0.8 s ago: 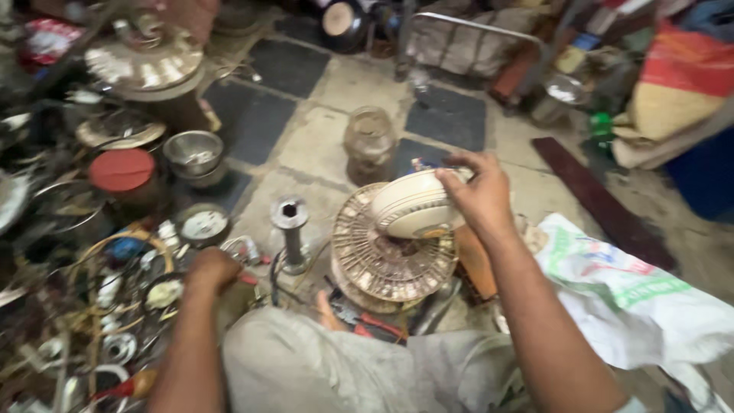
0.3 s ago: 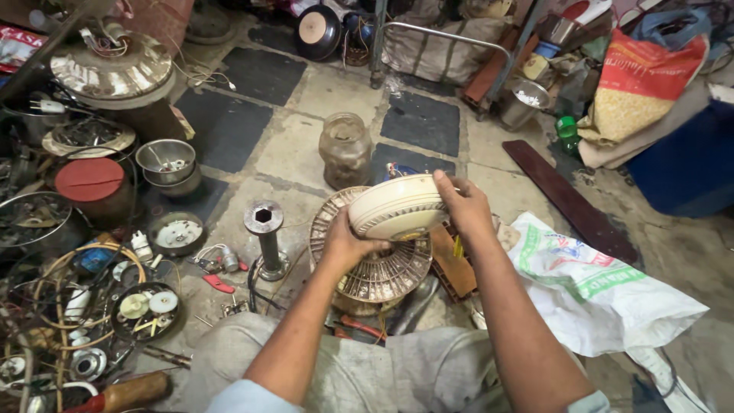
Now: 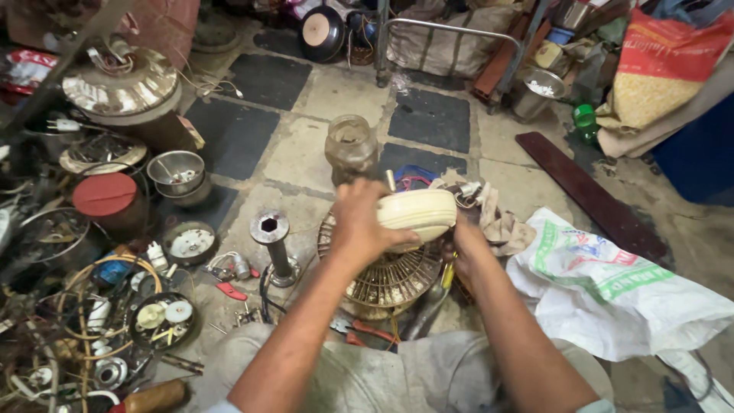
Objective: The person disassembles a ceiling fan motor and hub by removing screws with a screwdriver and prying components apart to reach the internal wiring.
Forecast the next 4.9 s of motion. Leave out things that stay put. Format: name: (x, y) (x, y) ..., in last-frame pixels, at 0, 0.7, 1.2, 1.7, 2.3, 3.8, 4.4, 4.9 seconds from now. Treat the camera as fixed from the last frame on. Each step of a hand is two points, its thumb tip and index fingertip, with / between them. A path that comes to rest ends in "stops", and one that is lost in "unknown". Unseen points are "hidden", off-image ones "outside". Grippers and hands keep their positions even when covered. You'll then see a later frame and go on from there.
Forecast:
yellow-handled screwdriver: (447, 273) (469, 219) (425, 176) (413, 177) hidden hidden hidden hidden
left hand: (412, 239)/(387, 195) (429, 230)/(407, 179) (427, 230)/(406, 183) (427, 233)/(408, 184) (428, 228)/(406, 184) (425, 224)/(401, 181) (427, 225)/(408, 176) (421, 219)/(400, 177)
right hand: (454, 208)/(441, 222) (467, 230)/(475, 215) (433, 185)/(433, 175) (426, 181)/(429, 177) (415, 180)/(410, 178) (388, 147)/(397, 135) (397, 167)/(389, 147) (407, 168)/(414, 141)

